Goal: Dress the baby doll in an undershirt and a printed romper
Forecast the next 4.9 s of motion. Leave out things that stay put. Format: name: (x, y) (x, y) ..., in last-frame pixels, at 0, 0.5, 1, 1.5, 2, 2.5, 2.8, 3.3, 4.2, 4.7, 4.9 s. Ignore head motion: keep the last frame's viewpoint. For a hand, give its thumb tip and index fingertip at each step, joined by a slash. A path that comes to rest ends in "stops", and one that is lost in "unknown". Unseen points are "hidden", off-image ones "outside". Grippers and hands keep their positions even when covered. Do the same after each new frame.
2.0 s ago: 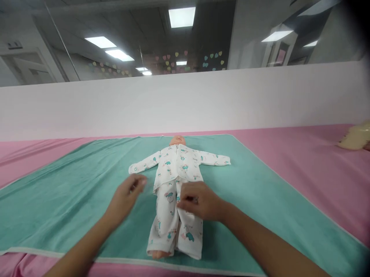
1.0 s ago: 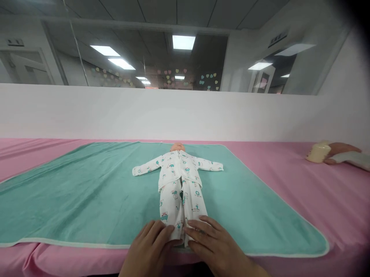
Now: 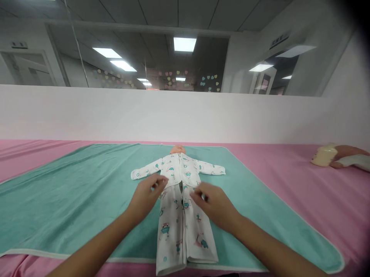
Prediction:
left hand: (164, 182)/(166, 186) (177, 155)/(177, 156) (175, 151)/(176, 152) (176, 155)/(177, 155) (177, 153)/(176, 155) (177, 154)/(176, 155) (176, 154)/(175, 155) (177, 153)/(177, 152) (174, 155)/(177, 154) (173, 160)/(175, 161) (174, 160)/(176, 161)
right hand: (195, 193)/(201, 202) (179, 155)/(181, 159) (181, 149)/(181, 154) (181, 151)/(180, 155) (180, 155)/(179, 156) (179, 156)/(177, 157) (179, 156)/(176, 157) (178, 157)/(177, 160) (182, 156)/(178, 155) (177, 166)/(180, 163) (178, 163)/(181, 165)

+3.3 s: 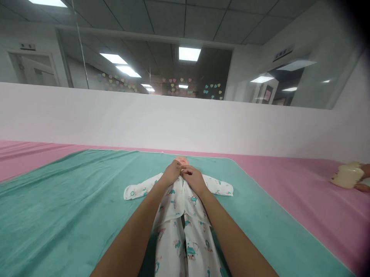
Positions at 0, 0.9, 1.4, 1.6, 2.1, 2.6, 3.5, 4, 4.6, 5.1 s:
left hand: (181, 168)/(182, 166) (178, 170)/(181, 168) (178, 179)/(180, 179) (179, 178)/(181, 180) (178, 179)/(180, 180) (179, 179)/(181, 180) (180, 179)/(183, 180) (180, 179)/(180, 178) (182, 180)/(181, 180) (184, 183)/(183, 184)
right hand: (183, 174)/(182, 177) (188, 172)/(183, 171) (183, 186)/(186, 183) (184, 182)/(187, 184) (186, 181)/(183, 182) (185, 181)/(184, 180) (186, 183)/(184, 179) (186, 184)/(183, 179) (184, 187)/(184, 174) (191, 186)/(187, 179)

